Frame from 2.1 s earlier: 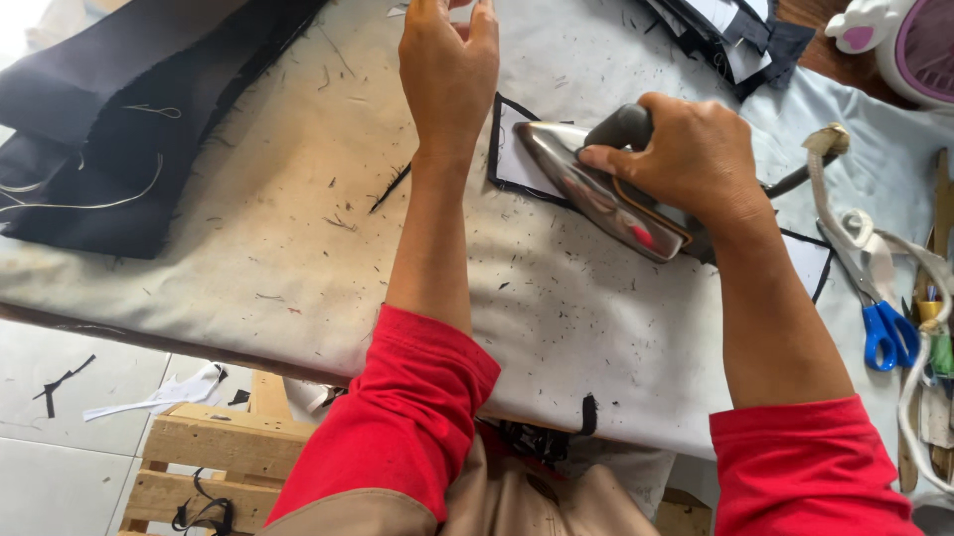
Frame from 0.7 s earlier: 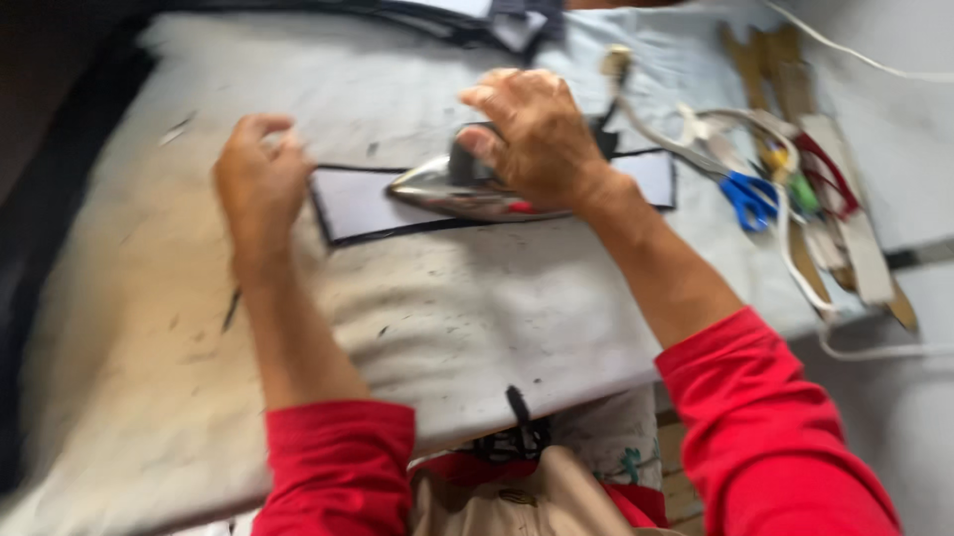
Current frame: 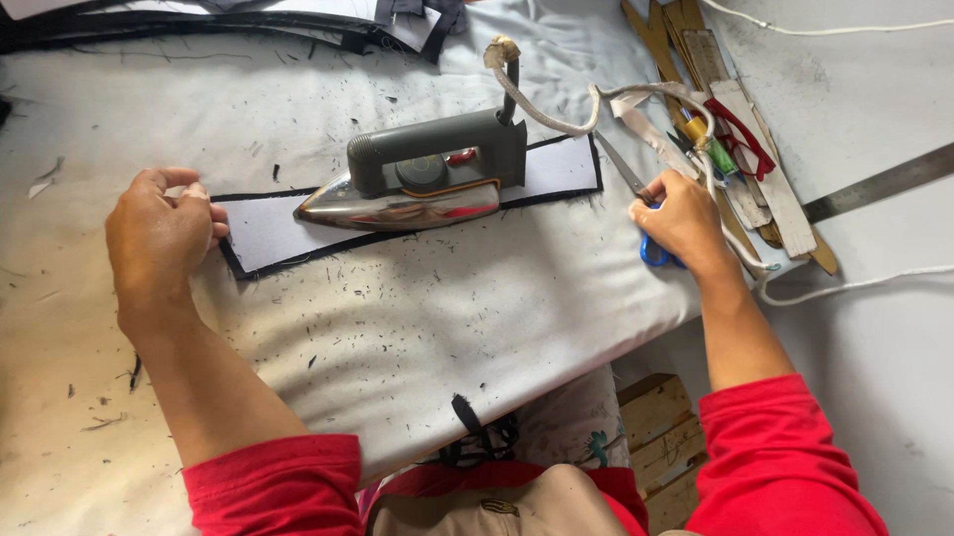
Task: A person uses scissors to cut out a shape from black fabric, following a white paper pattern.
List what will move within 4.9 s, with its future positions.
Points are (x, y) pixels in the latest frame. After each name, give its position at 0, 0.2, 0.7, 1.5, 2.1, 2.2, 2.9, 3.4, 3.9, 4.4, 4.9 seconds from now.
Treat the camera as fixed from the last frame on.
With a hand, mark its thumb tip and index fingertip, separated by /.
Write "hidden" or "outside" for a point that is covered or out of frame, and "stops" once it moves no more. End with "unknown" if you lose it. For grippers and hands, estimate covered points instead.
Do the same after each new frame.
grey electric iron: (425, 179) (425, 179) (425, 179) (512, 163) (560, 158) (560, 161) (503, 182) (410, 197) (359, 200) (342, 234) (486, 190)
black fabric collar piece with white interfacing: (410, 213) (410, 213) (410, 213) (385, 210) (407, 208) (407, 209) (381, 214) (279, 234) (267, 245) (470, 212) (341, 232)
blue-handled scissors: (644, 205) (681, 234) (731, 196) stops
left hand: (191, 204)/(205, 190) (193, 200)/(204, 188) (197, 210)/(207, 191) (184, 208)/(198, 192) (190, 206)/(198, 188) (190, 207)/(199, 190) (205, 199)/(206, 186) (178, 182)/(191, 171) (179, 176)/(204, 175) (117, 196)/(151, 190) (221, 222)/(207, 211)
right hand: (638, 215)/(650, 211) (667, 219)/(669, 202) (699, 149)/(687, 140) (511, 93)/(534, 130) (570, 90)/(593, 128) (573, 96)/(596, 136) (512, 112)/(534, 147) (376, 119)/(424, 160) (307, 116)/(362, 161) (285, 176)/(356, 217) (471, 128)/(491, 179)

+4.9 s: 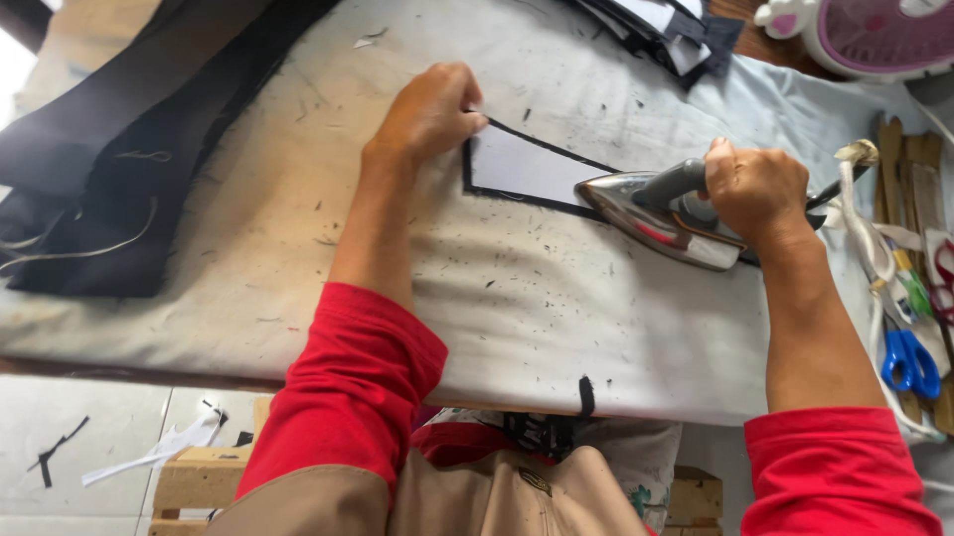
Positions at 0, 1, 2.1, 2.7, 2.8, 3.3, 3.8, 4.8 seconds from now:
grey electric iron: (686, 214) (745, 214) (880, 112) stops
black fabric collar piece with white interfacing: (581, 185) (689, 191) (696, 178) (774, 160) (804, 147) (642, 277) (630, 259) (647, 257)
left hand: (481, 130)/(477, 115) (506, 106)/(495, 115) (502, 98)/(493, 110) (748, 26)/outside outside (688, 110)/(675, 89) (686, 136)/(684, 101) (710, 135)/(684, 138)
right hand: (722, 153)/(703, 206) (790, 156)/(788, 199) outside/(950, 112) (724, 231)/(731, 186) (744, 255)/(724, 234) (698, 125)/(691, 126) (711, 137)/(701, 140) (700, 148)/(688, 164)

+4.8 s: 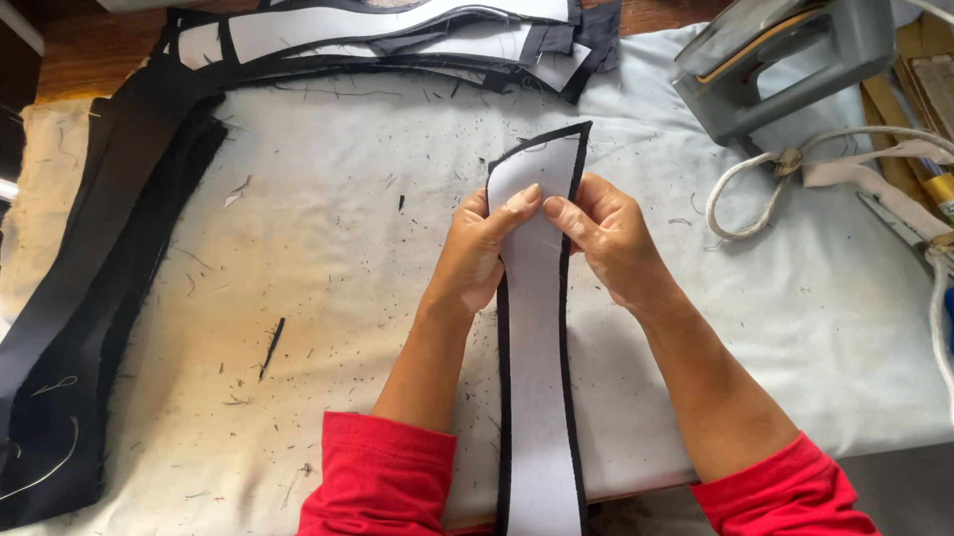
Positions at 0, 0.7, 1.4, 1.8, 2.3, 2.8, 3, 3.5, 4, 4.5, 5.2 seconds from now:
black fabric collar piece with white interfacing: (537, 335) (532, 337) (577, 322) (579, 316) (582, 310) (582, 311) (584, 312) (608, 310) (587, 340) (605, 337) (610, 303)
left hand: (542, 196)/(529, 200) (537, 217)/(536, 214) (548, 253)/(545, 236) (551, 229)/(551, 230) (568, 231)/(574, 210) (578, 242)/(573, 209) (572, 234)/(574, 218) (576, 255)/(572, 250) (523, 202)/(513, 182) (506, 201)/(493, 192) (546, 196)/(544, 160)
right hand: (552, 202)/(553, 219) (540, 226)/(526, 220) (587, 221)/(594, 225) (594, 244)/(591, 221) (580, 209)/(584, 201) (576, 213)/(582, 208) (589, 213)/(588, 207) (593, 196)/(593, 210) (534, 244)/(538, 244) (509, 282)/(511, 279) (609, 189)/(597, 189)

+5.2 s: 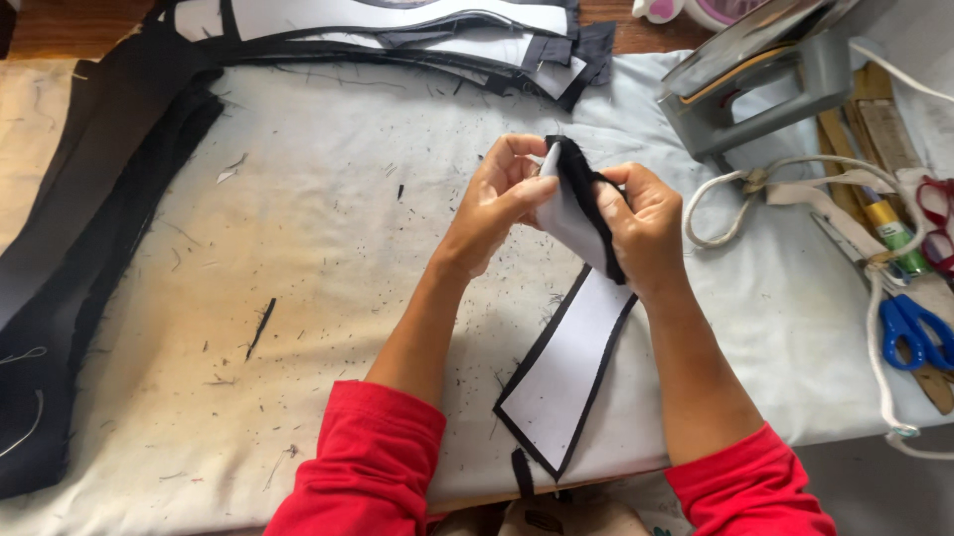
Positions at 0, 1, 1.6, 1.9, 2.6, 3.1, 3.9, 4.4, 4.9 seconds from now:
black fabric collar piece with white interfacing: (602, 293) (474, 287) (494, 339) (496, 332) (483, 317) (471, 305) (482, 321) (503, 312) (512, 245)
left hand: (552, 188)/(548, 156) (402, 136)/(412, 139) (543, 163)/(535, 182) (545, 184)/(513, 207) (548, 210)/(528, 196) (527, 204)/(513, 191) (529, 185)/(519, 205) (429, 131)/(429, 187) (487, 149)/(497, 137)
right hand: (606, 189)/(594, 188) (503, 384)/(508, 378) (557, 215)/(561, 229) (564, 212)/(566, 219) (595, 194)/(592, 214) (576, 209)/(567, 198) (642, 182)/(642, 193) (498, 316)/(484, 259) (513, 262)/(516, 231)

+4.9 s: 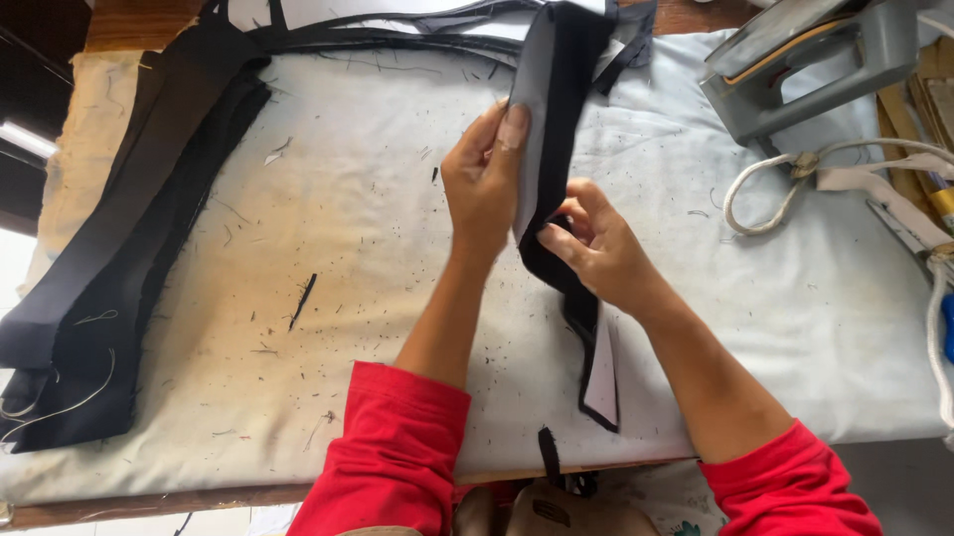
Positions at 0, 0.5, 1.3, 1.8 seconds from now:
black fabric collar piece with white interfacing: (543, 223) (615, 190) (662, 165) (643, 197)
left hand: (520, 125)/(531, 114) (609, 191)/(617, 173) (611, 179)/(602, 126) (566, 156)/(579, 118)
right hand: (543, 241)/(547, 211) (645, 191)/(634, 177) (594, 227)/(606, 197) (606, 217)/(631, 196)

